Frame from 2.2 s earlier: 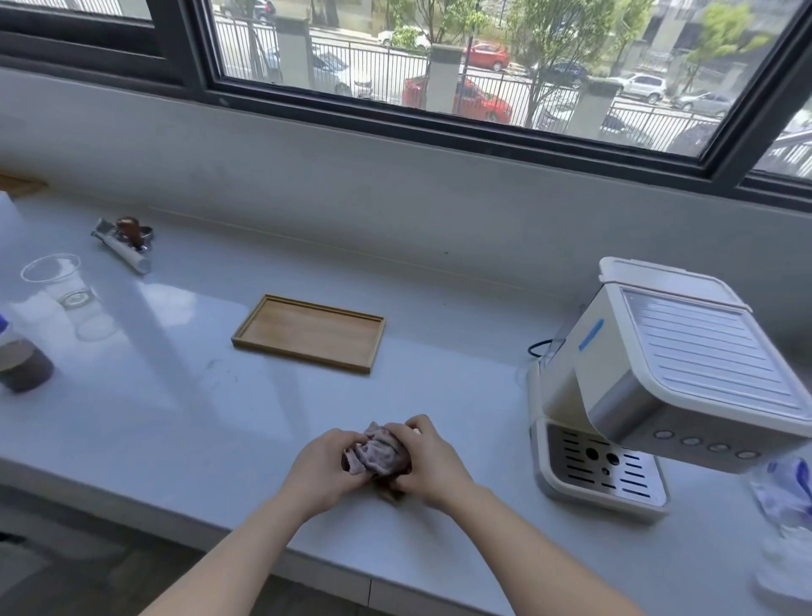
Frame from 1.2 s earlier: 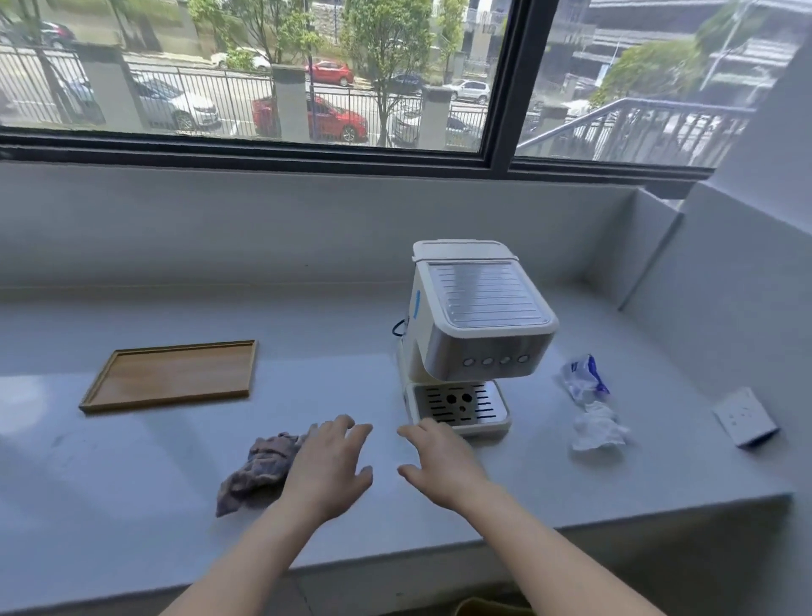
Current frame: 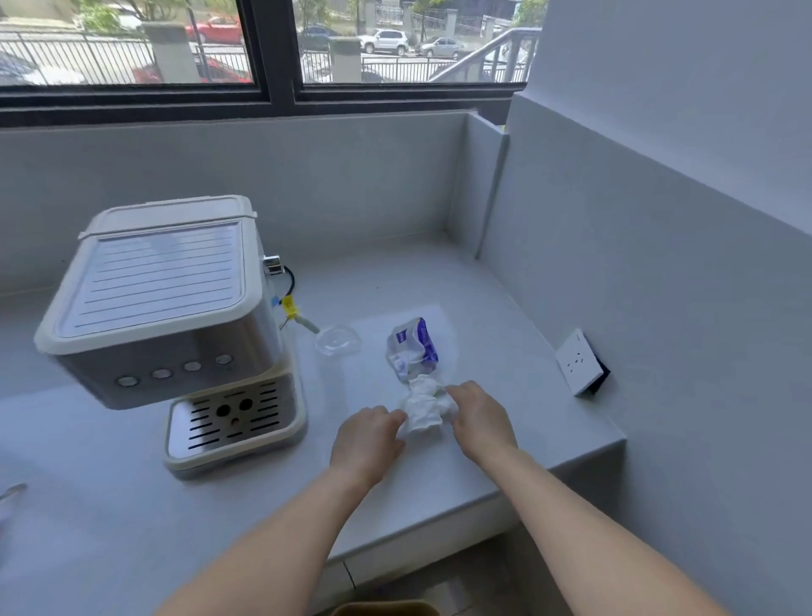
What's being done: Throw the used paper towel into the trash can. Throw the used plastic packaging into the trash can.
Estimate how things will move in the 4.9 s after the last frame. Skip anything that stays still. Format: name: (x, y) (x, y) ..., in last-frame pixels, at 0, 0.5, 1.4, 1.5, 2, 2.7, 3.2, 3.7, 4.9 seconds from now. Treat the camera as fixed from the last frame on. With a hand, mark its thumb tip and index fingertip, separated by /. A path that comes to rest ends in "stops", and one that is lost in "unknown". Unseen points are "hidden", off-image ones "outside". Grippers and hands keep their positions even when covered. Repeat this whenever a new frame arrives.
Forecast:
large crumpled white paper towel: (424, 410) (395, 428) (368, 487) (366, 507) outside outside outside outside hidden
small white paper towel wad: (425, 385) (422, 388) (429, 452) (424, 471) (389, 593) outside outside outside hidden
left hand: (394, 436)/(397, 423) (356, 437)/(366, 436) (344, 493)/(356, 491) (333, 517)/(348, 513) outside outside outside outside (366, 551)/(372, 532)
right hand: (464, 416)/(447, 398) (446, 409)/(433, 383) (444, 454)/(437, 451) (440, 478)/(433, 473) (404, 601)/(393, 588) outside outside outside (457, 515)/(451, 485)

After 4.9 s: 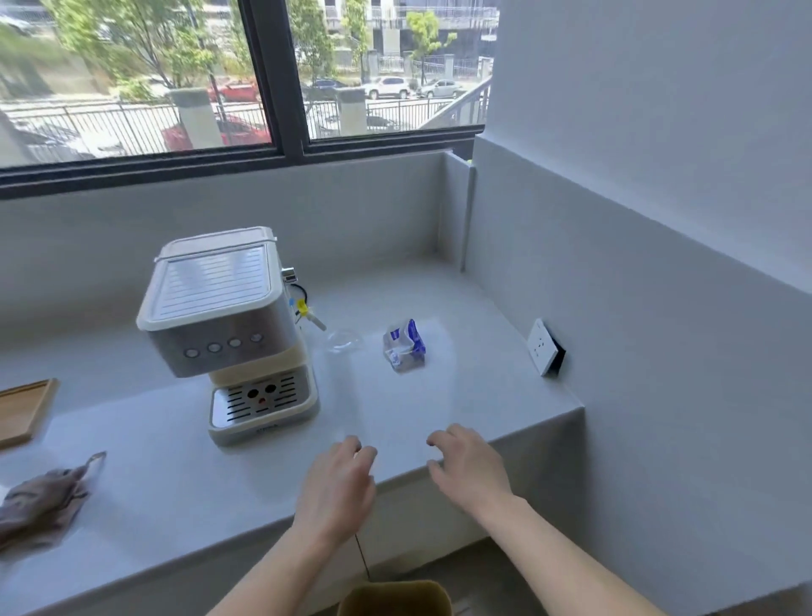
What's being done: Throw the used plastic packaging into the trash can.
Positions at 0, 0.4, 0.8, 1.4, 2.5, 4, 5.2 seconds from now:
blue and white plastic packaging: (405, 344) (405, 344) (400, 343) (402, 354) (407, 354) (413, 547) outside
clear plastic lid: (343, 340) (343, 340) (343, 340) (341, 332) hidden (363, 612) outside
left hand: (362, 477)/(368, 466) (354, 392)/(359, 385) (352, 360)/(353, 356) (343, 372)/(351, 357) (349, 376)/(355, 373) outside outside
right hand: (433, 452)/(429, 434) (421, 376)/(420, 368) (408, 344)/(404, 340) (397, 353)/(405, 356) (413, 362)/(414, 355) (430, 598)/(429, 580) outside

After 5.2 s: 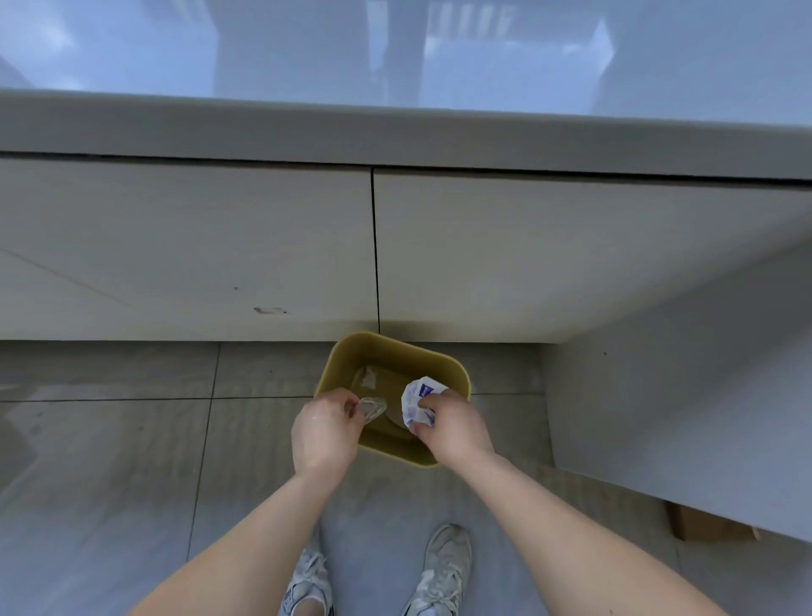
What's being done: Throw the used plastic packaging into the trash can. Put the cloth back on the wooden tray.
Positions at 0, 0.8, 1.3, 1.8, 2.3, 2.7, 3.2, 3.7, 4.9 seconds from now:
blue and white plastic packaging: (422, 400) (403, 400) (403, 400) (403, 400) (403, 400) hidden hidden hidden hidden
left hand: (354, 404)/(356, 404) (351, 413)/(350, 385) (330, 433)/(330, 404) (212, 461)/(202, 371) unknown
right hand: (412, 414)/(420, 393) (409, 411)/(410, 390) (418, 417)/(415, 389) (453, 406)/(440, 317) unknown

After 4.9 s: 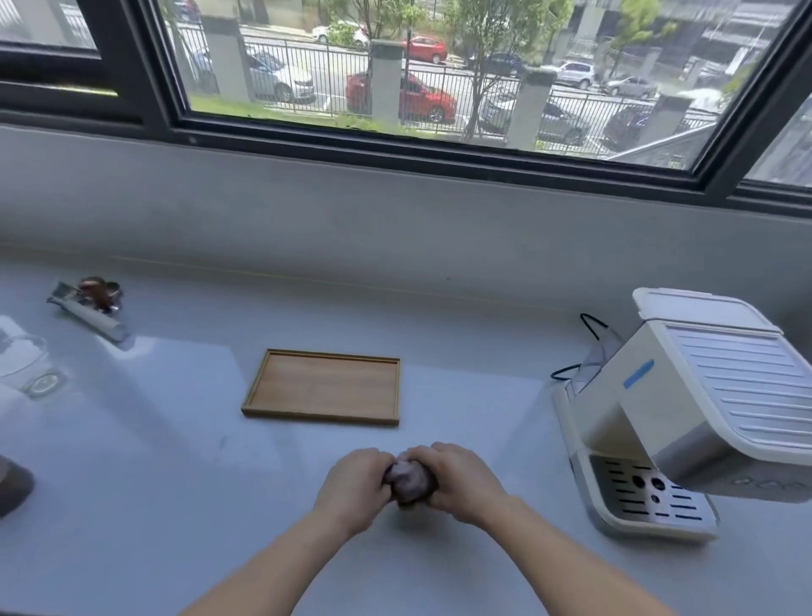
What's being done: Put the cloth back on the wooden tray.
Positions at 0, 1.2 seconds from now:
gray-brown cloth: (409, 480) (331, 373)
left hand: (382, 483)/(383, 483) (317, 375)/(322, 364)
right hand: (412, 496)/(402, 456) (319, 388)/(334, 364)

